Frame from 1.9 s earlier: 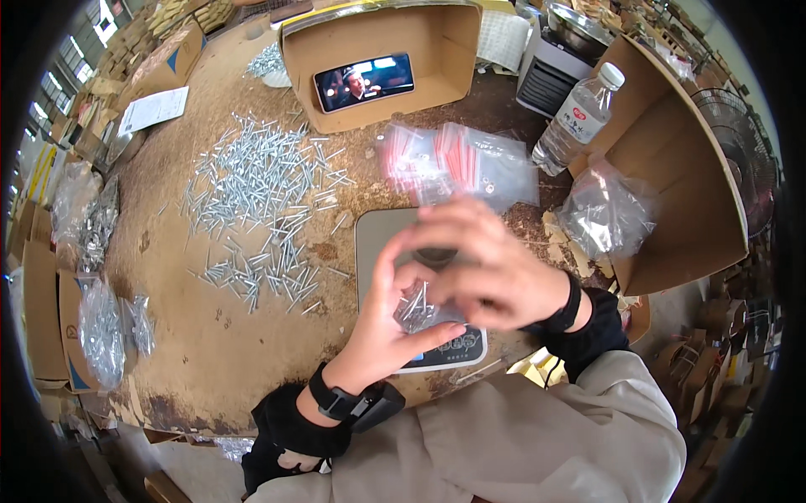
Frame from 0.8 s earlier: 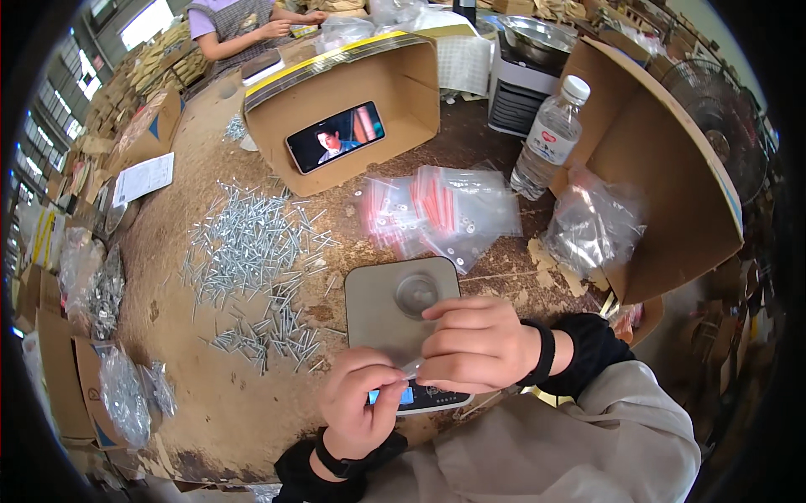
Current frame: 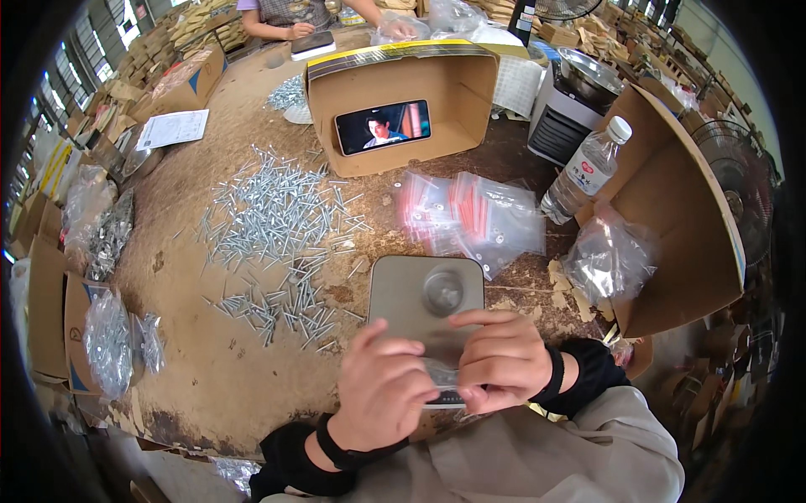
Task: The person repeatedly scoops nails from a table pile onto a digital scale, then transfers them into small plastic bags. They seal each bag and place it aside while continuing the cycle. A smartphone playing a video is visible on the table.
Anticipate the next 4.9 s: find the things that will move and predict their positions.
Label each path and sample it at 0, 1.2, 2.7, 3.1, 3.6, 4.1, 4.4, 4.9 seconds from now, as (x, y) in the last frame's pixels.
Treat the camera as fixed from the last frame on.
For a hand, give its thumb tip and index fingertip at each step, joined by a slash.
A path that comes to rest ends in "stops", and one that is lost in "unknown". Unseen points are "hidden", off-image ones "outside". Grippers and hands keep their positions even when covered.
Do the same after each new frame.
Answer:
small clear plastic cup: (442, 290) (444, 289) (339, 293) (371, 316) (399, 322) stops
small zip bag of nails: (441, 375) (161, 353) stops
small clear zip bag: hidden hidden hidden hidden hidden (496, 205) (475, 239) (399, 392)
first handful of silver nails: hidden (250, 305) (334, 295) (365, 318) (398, 323) stops
left hand: (430, 376)/(422, 378) (255, 328)/(240, 287) (270, 293)/(262, 282) (298, 321)/(268, 301) (276, 299)/(269, 294) (308, 335)/(294, 317) (319, 351)/(307, 327) (397, 415)/(394, 401)
right hand: (457, 383)/(463, 378) (450, 320)/(440, 241) (341, 329)/(312, 274) (377, 348)/(342, 293) (484, 205)/(509, 206) (502, 193)/(518, 200) (473, 246)/(490, 252) (414, 410)/(411, 397)

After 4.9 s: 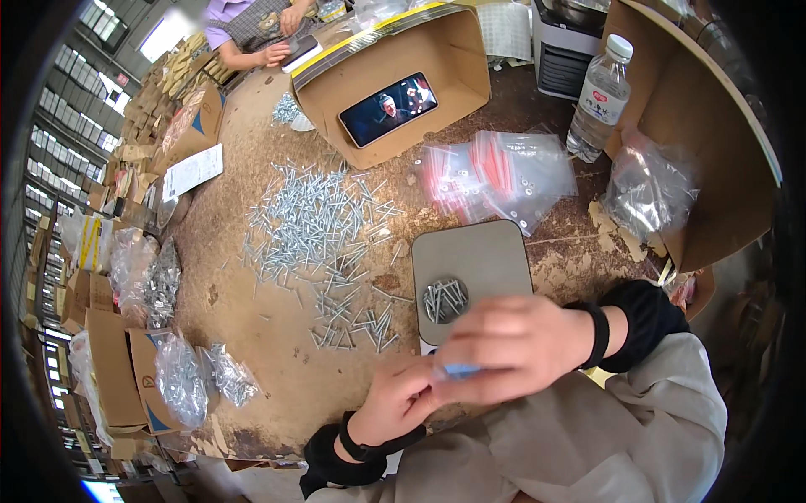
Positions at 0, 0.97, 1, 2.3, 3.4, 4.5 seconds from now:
small clear plastic cup: (445, 301) (445, 301) (445, 301) (491, 333) (466, 268) (466, 268)
small clear zip bag: (453, 370) (435, 404) (435, 404) (470, 361) (476, 353) (299, 368)
first handful of silver nails: (443, 302) (443, 302) (443, 302) hidden (491, 352) (321, 368)
left hand: (457, 392)/(452, 379) (471, 431)/(470, 362) (472, 429)/(470, 363) (517, 355)/(498, 302) (488, 358)/(482, 343) (251, 385)/(258, 383)
right hand: (467, 387)/(461, 373) (474, 402)/(468, 396) (476, 401)/(469, 396) (484, 363)/(460, 286) (495, 359)/(506, 345) (502, 326)/(507, 313)

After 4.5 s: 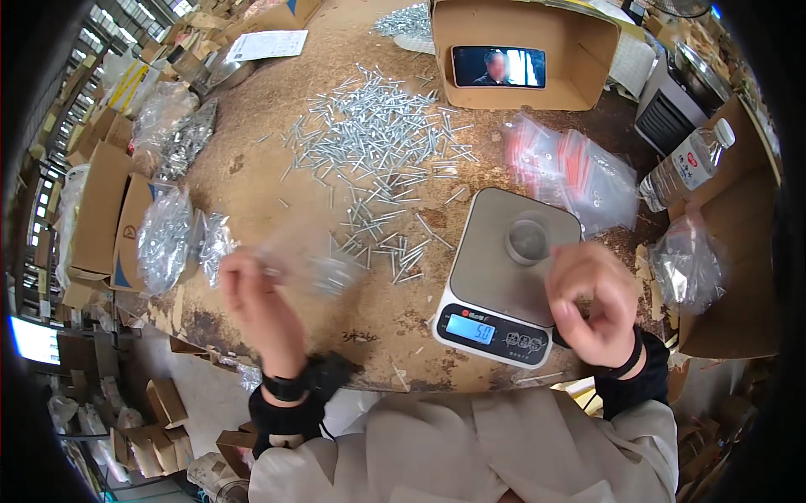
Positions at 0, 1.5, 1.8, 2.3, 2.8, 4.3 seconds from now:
small clear plastic cup: (528, 239) (532, 240) (534, 241) (528, 240) (530, 240) (520, 213)
small clear zip bag: (309, 267) hidden (214, 247) stops
left hand: (245, 264)/(254, 266) (261, 147)/(265, 127) (219, 90)/(212, 71) (317, 130)/(316, 118) (346, 164)/(361, 151) (378, 179)/(367, 161)
right hand: (548, 308)/(560, 297) (528, 279)/(535, 219) (536, 274)/(543, 212) (525, 284)/(528, 223) (527, 281)/(534, 216) (507, 255)/(515, 171)

